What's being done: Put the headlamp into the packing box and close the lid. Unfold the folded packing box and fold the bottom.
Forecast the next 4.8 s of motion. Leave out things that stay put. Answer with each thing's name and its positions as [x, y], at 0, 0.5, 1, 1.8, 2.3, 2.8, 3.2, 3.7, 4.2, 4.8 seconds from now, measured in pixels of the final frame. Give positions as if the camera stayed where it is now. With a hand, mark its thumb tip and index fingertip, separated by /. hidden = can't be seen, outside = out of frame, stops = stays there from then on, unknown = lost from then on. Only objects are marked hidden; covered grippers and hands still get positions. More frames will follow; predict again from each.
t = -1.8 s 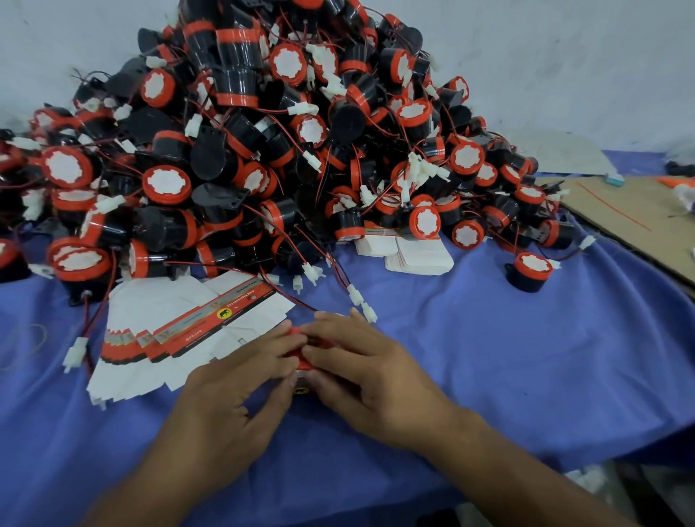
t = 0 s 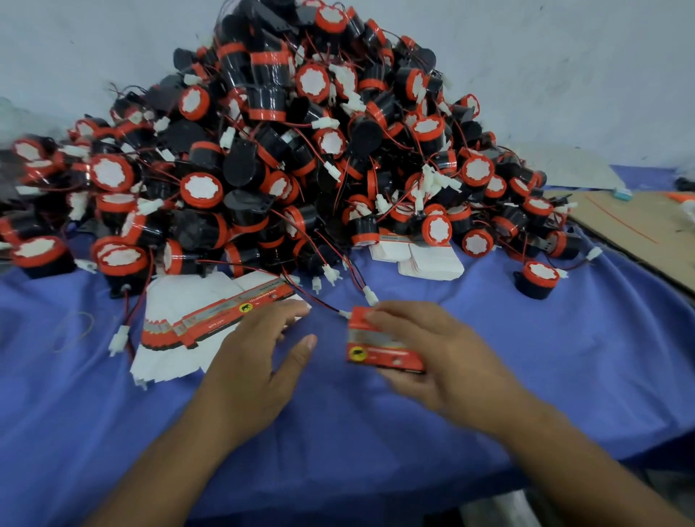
red and white packing box: [230, 313] hidden hidden [376, 288] [351, 321] [368, 322] [370, 327] [404, 347] [370, 354] [367, 345]

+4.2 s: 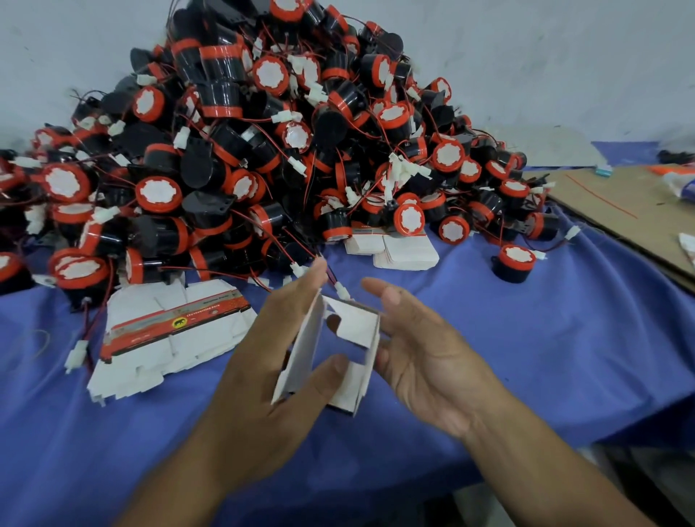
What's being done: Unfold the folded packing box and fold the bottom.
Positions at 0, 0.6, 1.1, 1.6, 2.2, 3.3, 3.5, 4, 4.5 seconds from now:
left hand: [346, 355]/[328, 261] [330, 334]/[319, 272] [356, 359]/[344, 299] [378, 392]/[325, 277] [363, 377]/[312, 297] [368, 381]/[330, 315] [372, 377]/[329, 317] [365, 373]/[325, 312] [373, 384]/[325, 306]
right hand: [379, 305]/[350, 285] [337, 346]/[334, 303] [348, 319]/[329, 306] [336, 328]/[326, 282] [310, 351]/[306, 301] [327, 345]/[327, 290] [334, 347]/[335, 288] [337, 342]/[341, 284] [329, 346]/[322, 289]

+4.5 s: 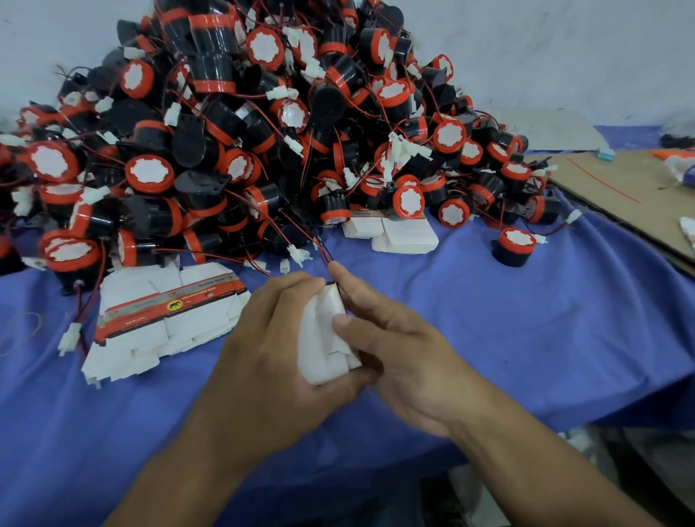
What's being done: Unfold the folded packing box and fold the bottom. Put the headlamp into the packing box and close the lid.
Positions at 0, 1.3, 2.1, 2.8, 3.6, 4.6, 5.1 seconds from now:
red and white packing box: [326, 337] [321, 331] [257, 330] [291, 336] [303, 332] stops
black and red headlamp with wire: [264, 200] [264, 200] [261, 201] [371, 285] [339, 277] [289, 328] [294, 336]
left hand: [371, 364]/[322, 287] [322, 367]/[295, 346] [256, 378]/[224, 319] [287, 385]/[259, 320] [306, 377]/[277, 313] [305, 372]/[290, 302] [301, 371]/[312, 316]
right hand: [327, 328]/[319, 270] [326, 384]/[371, 353] [328, 271]/[322, 270] [471, 289]/[477, 291] [348, 293]/[332, 244] [310, 329]/[306, 321] [322, 348]/[314, 336]

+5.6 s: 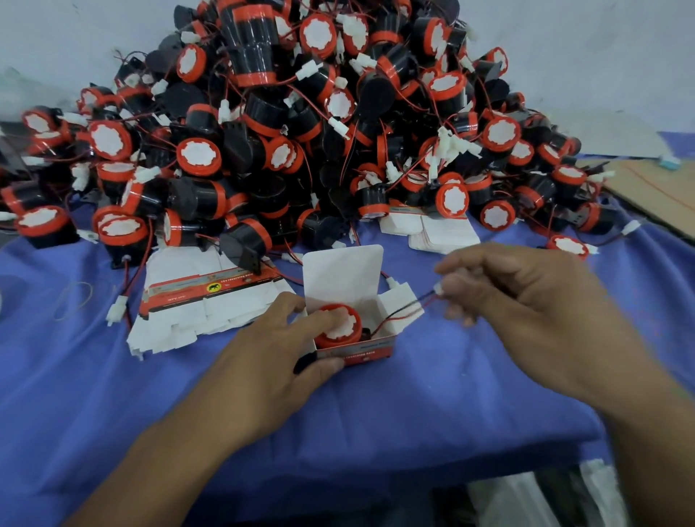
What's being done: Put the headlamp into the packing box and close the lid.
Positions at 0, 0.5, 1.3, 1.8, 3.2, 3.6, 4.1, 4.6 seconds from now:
red and white packing box: [353, 324] [349, 325] [350, 323] [348, 321] [345, 306] [350, 312] [347, 318] [351, 326]
left hand: [339, 360]/[346, 306] [345, 361]/[353, 307] [346, 361]/[353, 311] [354, 362]/[355, 302] [339, 324]/[337, 327] [336, 324]/[333, 338] [328, 316]/[302, 262] [346, 347]/[333, 327]
right hand: [452, 280]/[436, 279] [409, 325]/[389, 334] [383, 314]/[384, 306] [348, 348]/[352, 338] [354, 338]/[350, 332] [396, 278]/[393, 276] [371, 312]/[391, 247] [362, 345]/[367, 319]

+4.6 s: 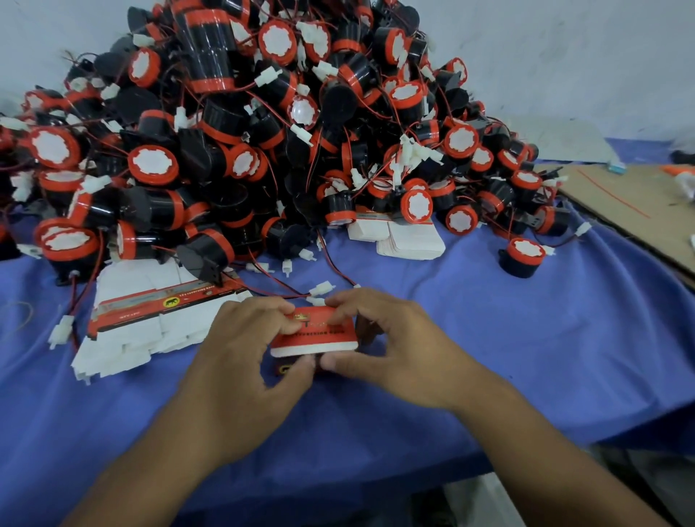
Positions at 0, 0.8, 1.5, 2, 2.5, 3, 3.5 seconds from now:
red and white packing box: [315, 337] [315, 339] [315, 351] [314, 347] stops
left hand: [308, 360]/[297, 338] [307, 352]/[313, 319] [300, 338]/[315, 313] [300, 341]/[303, 314] [295, 342]/[304, 323] [291, 350]/[307, 325] [284, 364]/[292, 333]
right hand: [326, 356]/[331, 329] [335, 331]/[320, 312] [329, 329]/[320, 325] [332, 330]/[328, 315] [327, 334]/[318, 317] [329, 339]/[317, 327] [323, 361]/[314, 340]

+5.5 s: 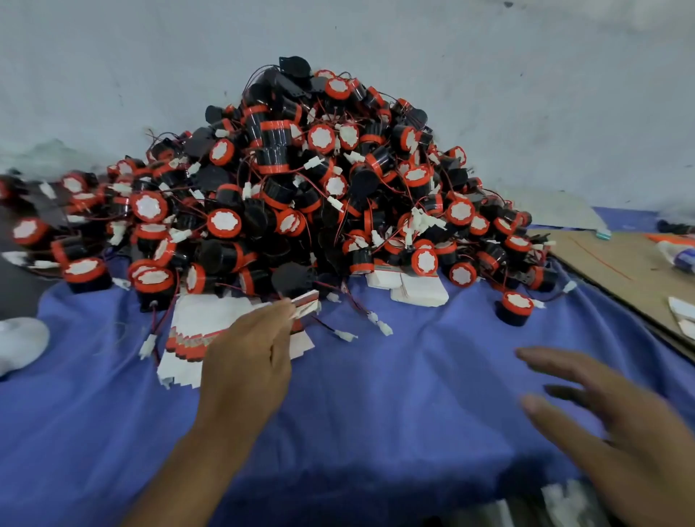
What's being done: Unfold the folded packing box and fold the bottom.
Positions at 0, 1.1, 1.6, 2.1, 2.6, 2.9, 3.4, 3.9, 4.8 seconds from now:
red and white packing box: hidden [371, 317] [358, 339] [391, 369] [385, 370] [375, 346] [387, 368] [382, 339] [387, 379]

